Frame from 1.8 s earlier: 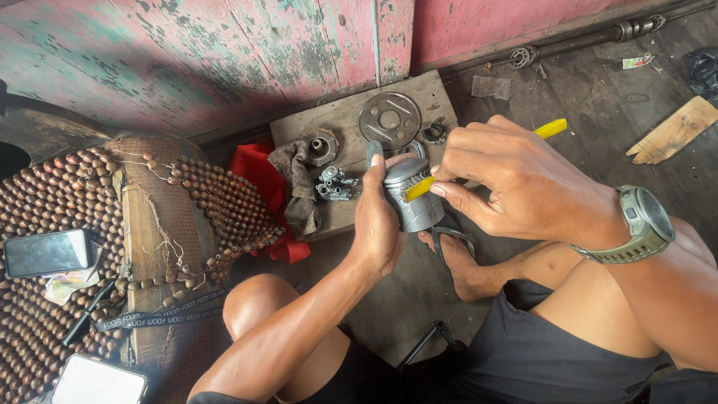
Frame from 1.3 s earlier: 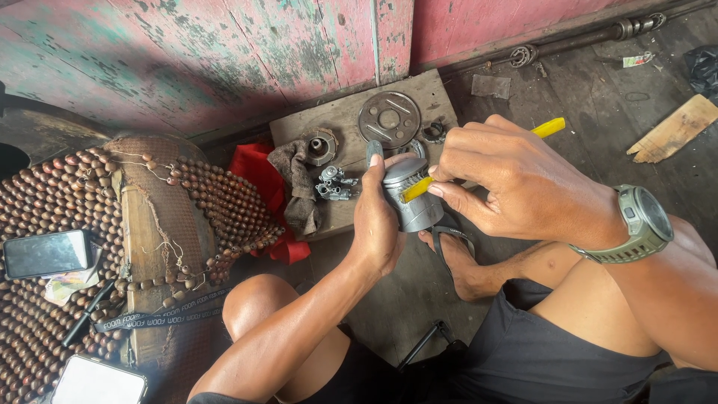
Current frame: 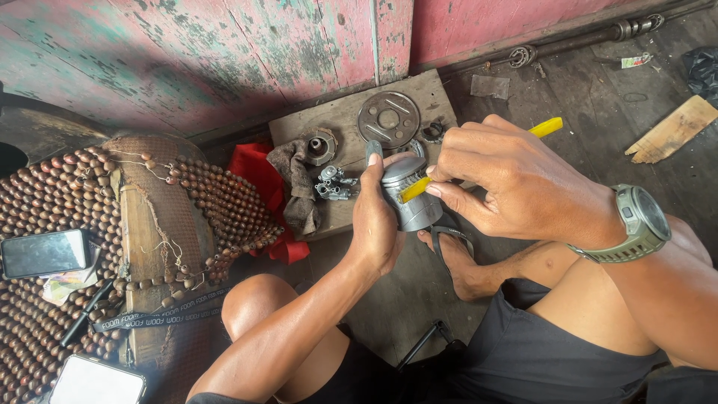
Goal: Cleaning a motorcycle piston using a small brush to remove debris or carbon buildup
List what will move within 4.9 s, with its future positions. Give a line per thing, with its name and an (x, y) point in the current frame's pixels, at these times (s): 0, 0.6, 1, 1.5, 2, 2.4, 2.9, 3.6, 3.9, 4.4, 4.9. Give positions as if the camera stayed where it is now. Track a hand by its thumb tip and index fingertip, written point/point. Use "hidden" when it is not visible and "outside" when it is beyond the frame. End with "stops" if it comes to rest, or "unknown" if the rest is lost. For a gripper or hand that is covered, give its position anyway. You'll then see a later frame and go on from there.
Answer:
silver motorcycle piston: (412, 195) (409, 194) (408, 196) (408, 196) (402, 193) (400, 194) (399, 195) stops
small yellow-handled brush: (421, 185) (419, 186) (412, 187) (416, 190) (415, 189) (412, 192) (412, 192) (411, 195) (408, 197) (413, 188) (407, 193)
left hand: (370, 160)/(416, 156) (367, 162)/(414, 157) (363, 163)/(411, 157) (365, 162)/(413, 158) (362, 159)/(405, 155) (358, 161)/(401, 155) (357, 160)/(400, 156) (356, 163)/(400, 159) (357, 163)/(400, 160) (350, 160)/(395, 154) (351, 162)/(397, 157)
right hand: (436, 192)/(446, 187) (434, 192)/(444, 187) (425, 190)/(440, 189) (431, 195)/(443, 191) (428, 191)/(439, 186) (428, 194)/(440, 189) (426, 196)/(435, 191) (425, 199)/(435, 194) (424, 204)/(427, 197) (427, 192)/(435, 186) (422, 198)/(428, 190)

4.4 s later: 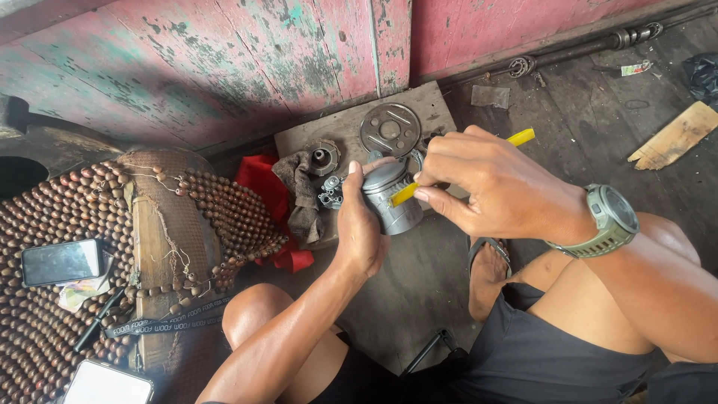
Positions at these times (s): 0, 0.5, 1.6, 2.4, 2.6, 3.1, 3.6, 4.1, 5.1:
silver motorcycle piston: (393, 199) (393, 200) (354, 253) (324, 256) (323, 251) (336, 248) stops
small yellow-handled brush: (409, 192) (404, 197) (497, 58) (335, 244) (327, 252) (345, 242) (343, 240) (339, 253) (344, 239)
left hand: (350, 167)/(393, 160) (350, 168)/(395, 163) (312, 222)/(351, 213) (276, 231)/(319, 216) (275, 231)/(317, 215) (287, 223)/(331, 208) (283, 220)/(329, 202) (281, 224)/(325, 203) (285, 220)/(332, 204)
right hand: (424, 196)/(431, 190) (419, 202)/(424, 194) (494, 59)/(531, 69) (342, 248)/(353, 237) (335, 254)/(349, 247) (354, 241)/(358, 240) (355, 239)/(360, 241) (351, 253)/(364, 257) (353, 238)/(372, 244)

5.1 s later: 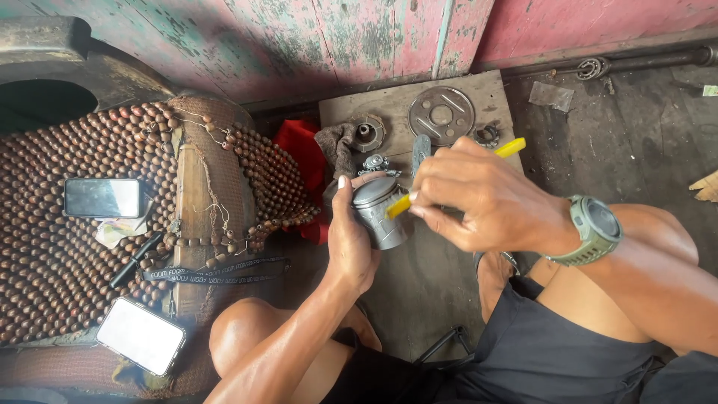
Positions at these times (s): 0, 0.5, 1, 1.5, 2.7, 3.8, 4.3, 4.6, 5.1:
silver motorcycle piston: (380, 212) (385, 210) (381, 217) (339, 240) (340, 246) (368, 243) (366, 237) (348, 244) (352, 244)
small yellow-handled brush: (404, 203) (408, 200) (391, 221) (347, 233) (347, 240) (576, 32) (369, 242) (354, 242) (349, 238)
left hand: (337, 177)/(384, 171) (342, 177)/(387, 168) (333, 184)/(380, 177) (290, 219)/(332, 201) (296, 225)/(337, 208) (323, 210)/(365, 202) (327, 208)/(369, 199) (304, 217)/(345, 206) (310, 219)/(350, 206)
right hand: (413, 204)/(433, 214) (416, 201)/(436, 210) (399, 219)/(421, 230) (365, 237)/(368, 238) (364, 242)/(368, 242) (585, 40)/(637, 13) (384, 246)/(385, 239) (375, 251)/(370, 235) (369, 245)/(364, 229)

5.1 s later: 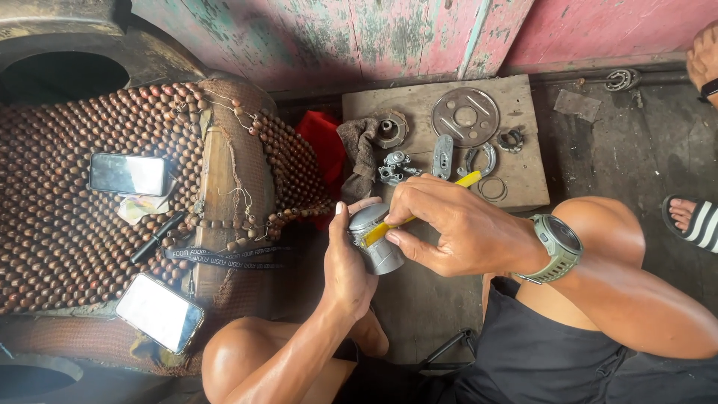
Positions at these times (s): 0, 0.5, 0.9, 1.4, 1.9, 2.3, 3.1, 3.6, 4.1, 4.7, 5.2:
small yellow-handled brush: (381, 230) (381, 229) (365, 217) (380, 214) (388, 216) (385, 220) (381, 225) (379, 227) (394, 210) (395, 212) (389, 230)
left hand: (337, 209)/(377, 200) (335, 206)/(375, 196) (326, 200)/(368, 191) (327, 196)/(366, 187) (333, 196)/(373, 187) stops
right hand: (400, 239)/(399, 222) (400, 237)/(399, 221) (381, 222)/(384, 211) (395, 219)/(397, 208) (404, 224)/(407, 211) (398, 228)/(400, 218) (394, 230)/(396, 223) (392, 231)/(394, 224) (409, 211)/(414, 213) (409, 214)/(417, 216) (402, 231)/(408, 233)

